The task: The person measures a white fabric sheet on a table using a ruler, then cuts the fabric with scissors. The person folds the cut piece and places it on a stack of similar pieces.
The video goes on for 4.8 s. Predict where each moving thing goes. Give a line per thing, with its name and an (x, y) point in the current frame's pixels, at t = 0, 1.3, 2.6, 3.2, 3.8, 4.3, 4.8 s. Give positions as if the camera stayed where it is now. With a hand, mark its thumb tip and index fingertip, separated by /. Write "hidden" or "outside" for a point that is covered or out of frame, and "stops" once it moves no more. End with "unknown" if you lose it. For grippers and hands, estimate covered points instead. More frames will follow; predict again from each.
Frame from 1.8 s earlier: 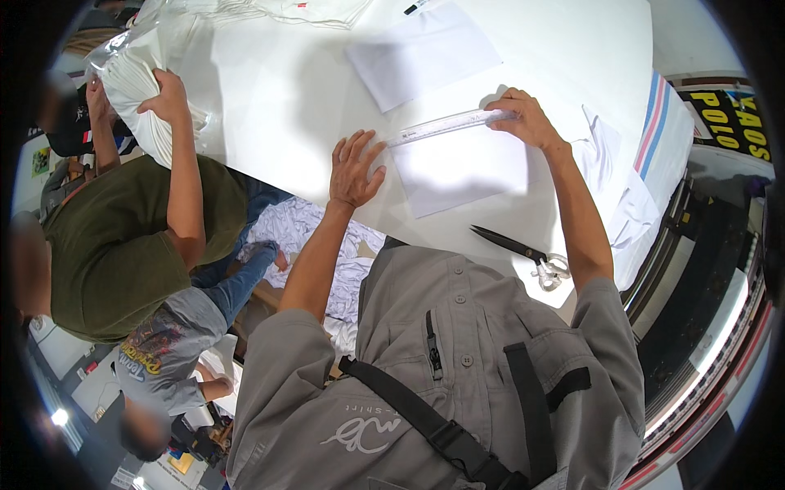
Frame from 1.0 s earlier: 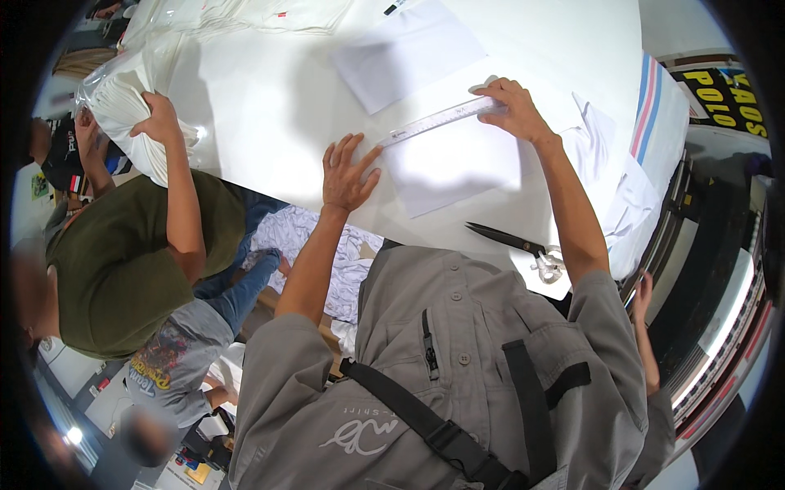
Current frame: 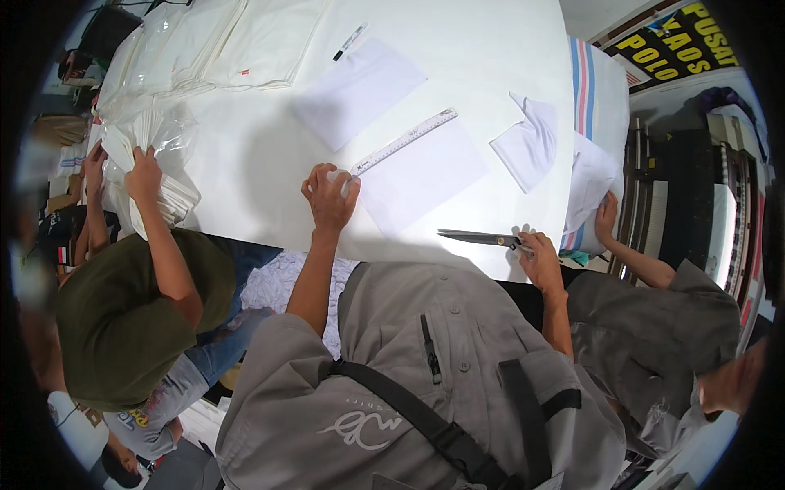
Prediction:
clear plastic ruler: (404, 140) (389, 145) (434, 188) (433, 188) (437, 186) (442, 186) (446, 186)
left hand: (355, 183)/(348, 178) (341, 200)/(334, 187) (379, 243)/(381, 233) (377, 249)/(378, 237) (382, 138)/(389, 142) (393, 131)/(400, 139) (395, 130)/(403, 137)
right hand: (522, 256)/(520, 233) (448, 116)/(440, 106) (492, 154)/(488, 139) (495, 153)/(491, 141) (493, 234)/(494, 226) (491, 235)/(496, 231) (494, 235)/(498, 232)

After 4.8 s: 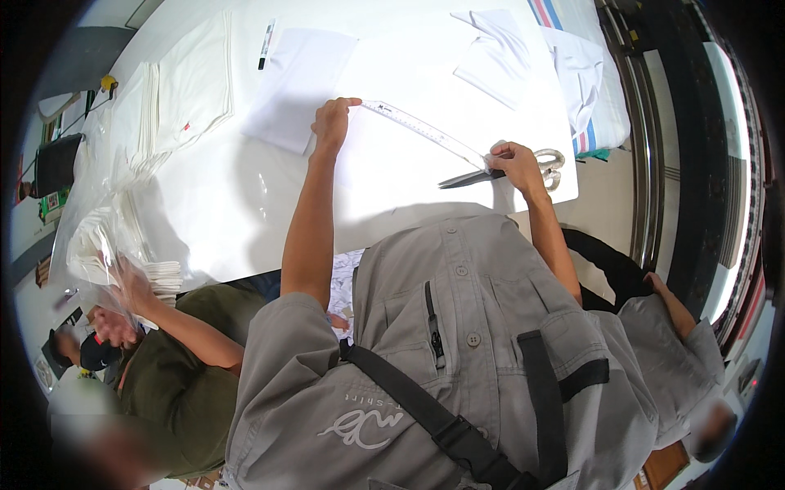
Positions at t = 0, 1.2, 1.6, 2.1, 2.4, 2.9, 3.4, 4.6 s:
clear plastic ruler: (426, 130) (431, 130) (432, 130) (429, 127) (463, 130) (442, 121) stops
small white fabric rectangle: (386, 149) (386, 149) (386, 149) (386, 149) (386, 149) (386, 149) (386, 149) (382, 118)
large white fabric sheet: (577, 73) (577, 73) (577, 73) (577, 73) (577, 73) (579, 65) (569, 70) (577, 91)
left hand: (347, 101)/(359, 103) (351, 107)/(357, 101) (351, 107)/(355, 99) (341, 109)/(340, 97) (302, 166)/(289, 160) (307, 193)/(296, 198) (310, 194)/(295, 200) (350, 157)/(336, 151)
right hand: (491, 161)/(494, 155) (486, 162)/(490, 154) (483, 160)/(488, 151) (483, 156)/(481, 153) (496, 152)/(492, 150) (568, 107)/(570, 102) (590, 104)/(587, 101) (586, 128)/(600, 132)

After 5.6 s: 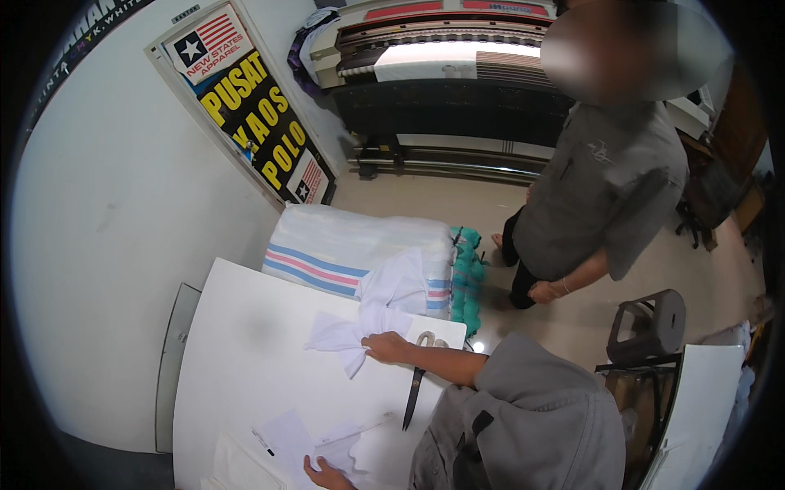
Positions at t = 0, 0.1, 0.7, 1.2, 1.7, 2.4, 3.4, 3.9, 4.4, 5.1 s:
clear plastic ruler: (356, 429) (356, 429) (356, 429) (343, 430) (362, 473) (367, 468) stops
small white fabric rectangle: (335, 447) (324, 452) (210, 385) (231, 394) stops
large white fabric sheet: (392, 292) (389, 293) (393, 295) (370, 311) (307, 331) (263, 349) (290, 380) (318, 377) (318, 378) (329, 383)
irregular white fabric scrap: (337, 339) (337, 339) (340, 338) (322, 342) (245, 360) stops
left hand: (321, 458)/(306, 457) (310, 458)/(296, 456) (210, 393)/(183, 387) (375, 431)/(357, 424) (372, 452)/(351, 451) (175, 374)/(185, 369) (308, 461)/(297, 453) (371, 435)/(365, 429) (378, 435)/(374, 431) (381, 446)/(378, 442)
right hand: (367, 354)/(366, 346) (366, 354)/(365, 345) (374, 346)/(373, 336) (315, 333)/(312, 317) (247, 331)/(246, 332) (232, 294)/(223, 275) (362, 333)/(344, 334) (399, 334)/(385, 338) (397, 343)/(389, 337) (416, 332)/(411, 329)

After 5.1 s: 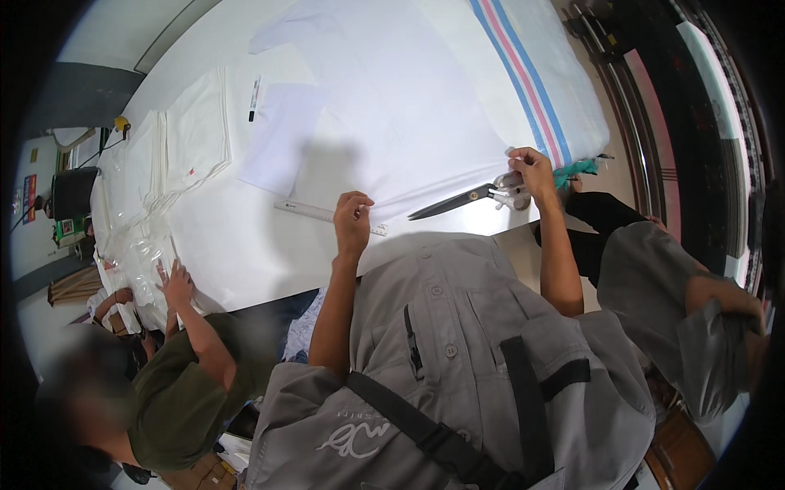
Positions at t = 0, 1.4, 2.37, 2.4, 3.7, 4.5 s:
left hand: (362, 207)/(365, 202) (458, 152)/(459, 126) (381, 222)/(386, 205) (383, 225)/(387, 209) (336, 135)/(335, 143) (411, 152)/(389, 129)
right hand: (512, 162)/(510, 153) (499, 172)/(493, 164) (526, 170)/(519, 162) (528, 171)/(521, 163) (468, 83)/(472, 90) (438, 126)/(447, 97)

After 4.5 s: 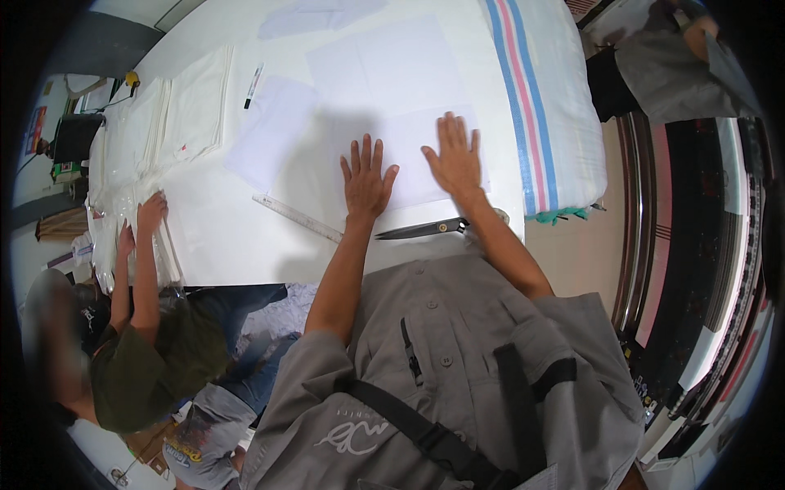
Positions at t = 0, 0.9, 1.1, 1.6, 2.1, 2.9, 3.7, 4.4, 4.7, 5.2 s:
left hand: (395, 168)/(377, 141) (324, 222)/(309, 205) (325, 223)/(310, 206) (361, 223)/(356, 197) (371, 226)/(361, 199) (318, 233)/(320, 218) stops
right hand: (427, 147)/(442, 119) (437, 228)/(436, 215) (420, 231)/(418, 217) (493, 233)/(487, 215) (464, 200)/(473, 178) (416, 220)/(412, 206) (359, 236)/(354, 228) (359, 232)/(357, 224) stops

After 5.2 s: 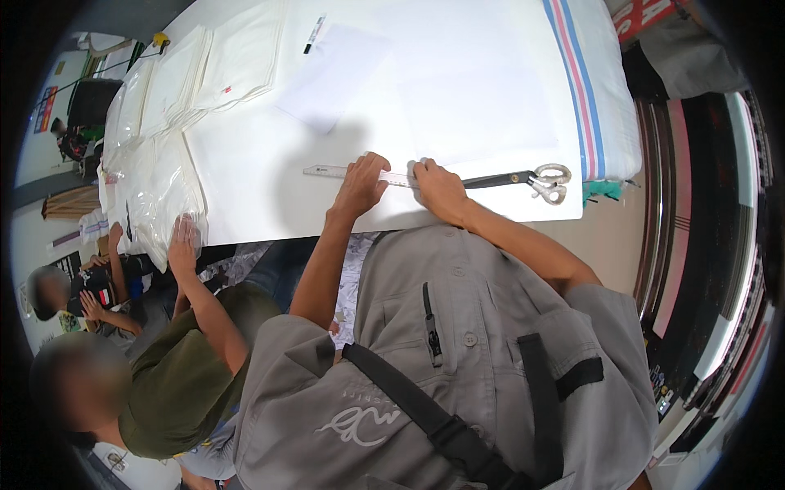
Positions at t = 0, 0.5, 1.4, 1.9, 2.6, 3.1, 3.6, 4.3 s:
clear plastic ruler: (363, 175) (369, 176) (424, 118) (556, 192) (554, 185) (568, 151) (577, 139) (577, 135)
large tailor's scissors: (512, 179) (512, 179) (512, 179) (519, 172) (467, 178) (442, 190) stops
left hand: (381, 183)/(385, 170) (304, 167)/(299, 147) (402, 56)/(402, 36) (494, 175)/(508, 168) (449, 184)/(460, 182) (431, 202)/(440, 197) (449, 178)/(462, 168) (485, 153)/(487, 144)
right hand: (422, 187)/(419, 174) (426, 184)/(422, 171) (446, 165)/(450, 153) (530, 216)/(532, 218) (545, 219)/(551, 217) (569, 180)/(578, 173) (576, 170)/(585, 163) (575, 172)/(587, 161)

